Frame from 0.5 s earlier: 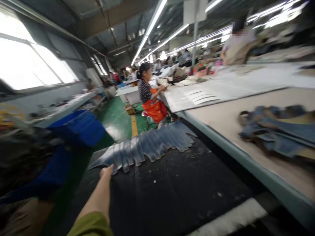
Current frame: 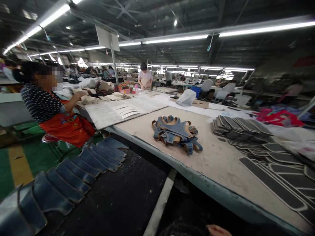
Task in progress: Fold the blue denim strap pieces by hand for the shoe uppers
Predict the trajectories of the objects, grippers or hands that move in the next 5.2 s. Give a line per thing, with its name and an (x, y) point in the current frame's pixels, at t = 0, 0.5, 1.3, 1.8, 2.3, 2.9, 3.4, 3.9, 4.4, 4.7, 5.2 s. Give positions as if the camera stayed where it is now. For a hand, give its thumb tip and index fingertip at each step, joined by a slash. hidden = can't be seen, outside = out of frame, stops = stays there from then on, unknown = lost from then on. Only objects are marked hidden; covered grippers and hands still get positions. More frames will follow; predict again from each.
blue denim strap piece: hidden (110, 223) (234, 225) (229, 223) (231, 216) (230, 217) (229, 215) (227, 216) (224, 219) (223, 217) (220, 216)

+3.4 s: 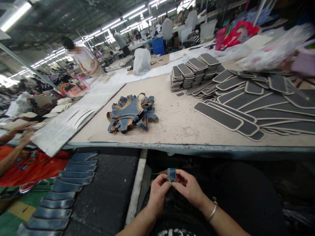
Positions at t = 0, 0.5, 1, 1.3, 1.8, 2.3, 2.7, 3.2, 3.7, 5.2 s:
blue denim strap piece: (171, 175) (172, 175) (171, 178) (169, 178) (168, 178) (167, 179) (165, 179) (169, 181) (168, 180) (171, 186)
left hand: (171, 182)/(171, 180) (174, 183)/(173, 182) (172, 185)/(171, 186) (169, 183)/(169, 184) (168, 182)/(167, 184) (172, 184)/(172, 184) (167, 181)/(166, 188) (168, 181)/(166, 190) (166, 183)/(162, 192) (169, 188)/(171, 187)
right hand: (173, 183)/(171, 177) (176, 181)/(171, 176) (176, 185)/(172, 185) (173, 185)/(168, 177) (172, 183)/(170, 169) (174, 185)/(169, 170) (171, 189)/(169, 170) (172, 183)/(170, 172) (169, 185)/(176, 194) (186, 181)/(175, 187)

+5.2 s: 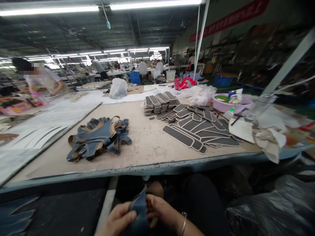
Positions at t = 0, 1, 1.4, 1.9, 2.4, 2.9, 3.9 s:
left hand: (137, 214)/(140, 214) (140, 220)/(145, 229) (143, 222)/(146, 224) (144, 217)/(147, 217) (142, 214)/(141, 225) (138, 216)/(135, 228) (138, 216)/(139, 225)
right hand: (153, 201)/(144, 212) (146, 203)/(152, 213) (145, 217)/(145, 221) (146, 208)/(143, 202) (147, 213)/(142, 198) (141, 213)/(144, 224) (141, 214)/(146, 227)

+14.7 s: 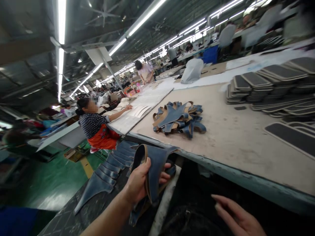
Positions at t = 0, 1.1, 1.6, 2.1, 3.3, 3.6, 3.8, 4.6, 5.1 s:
blue denim strap piece: hidden (247, 205) (239, 200) (239, 200) (229, 203) (230, 203) (230, 204) (231, 214) (223, 221)
left hand: (149, 157)/(164, 163) (247, 220)/(244, 214) (237, 210)/(235, 211) (235, 210)/(237, 211) (228, 206)/(222, 213) (229, 205)/(223, 211) (229, 203)/(223, 210) (228, 215)/(223, 221) (225, 227)/(220, 231)

